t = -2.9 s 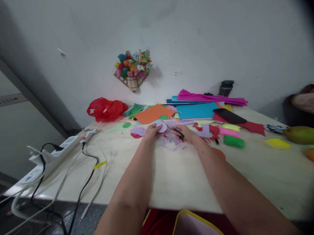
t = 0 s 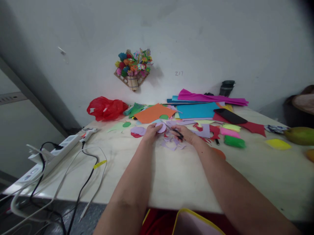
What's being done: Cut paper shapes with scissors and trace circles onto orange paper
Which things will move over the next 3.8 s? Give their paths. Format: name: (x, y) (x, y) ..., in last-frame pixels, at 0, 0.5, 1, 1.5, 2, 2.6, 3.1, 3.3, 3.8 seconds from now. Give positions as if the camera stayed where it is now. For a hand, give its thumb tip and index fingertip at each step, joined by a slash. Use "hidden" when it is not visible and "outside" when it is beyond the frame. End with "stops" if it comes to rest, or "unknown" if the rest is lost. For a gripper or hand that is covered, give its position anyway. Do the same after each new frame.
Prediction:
black-handled scissors: (176, 131) (176, 131) (175, 131) (176, 130) (187, 123) (187, 122) (182, 124) (185, 123) (179, 123)
lilac paper circle: (160, 127) (160, 127) (161, 127) (161, 126) (161, 123) (155, 119) (145, 126) (140, 129) (140, 129)
left hand: (164, 125)/(163, 125) (164, 125)/(163, 126) (163, 125)/(163, 125) (163, 125)/(163, 124) (161, 123)/(161, 122) (152, 118)/(152, 120) (141, 126)/(137, 125) (150, 124)/(148, 123) (167, 123)/(165, 122)
right hand: (170, 133)/(170, 131) (169, 133)/(170, 131) (169, 133)/(170, 131) (171, 132)/(171, 128) (183, 119)/(184, 120) (188, 115)/(185, 121) (177, 121)/(179, 123) (179, 120)/(181, 121) (177, 126)/(179, 125)

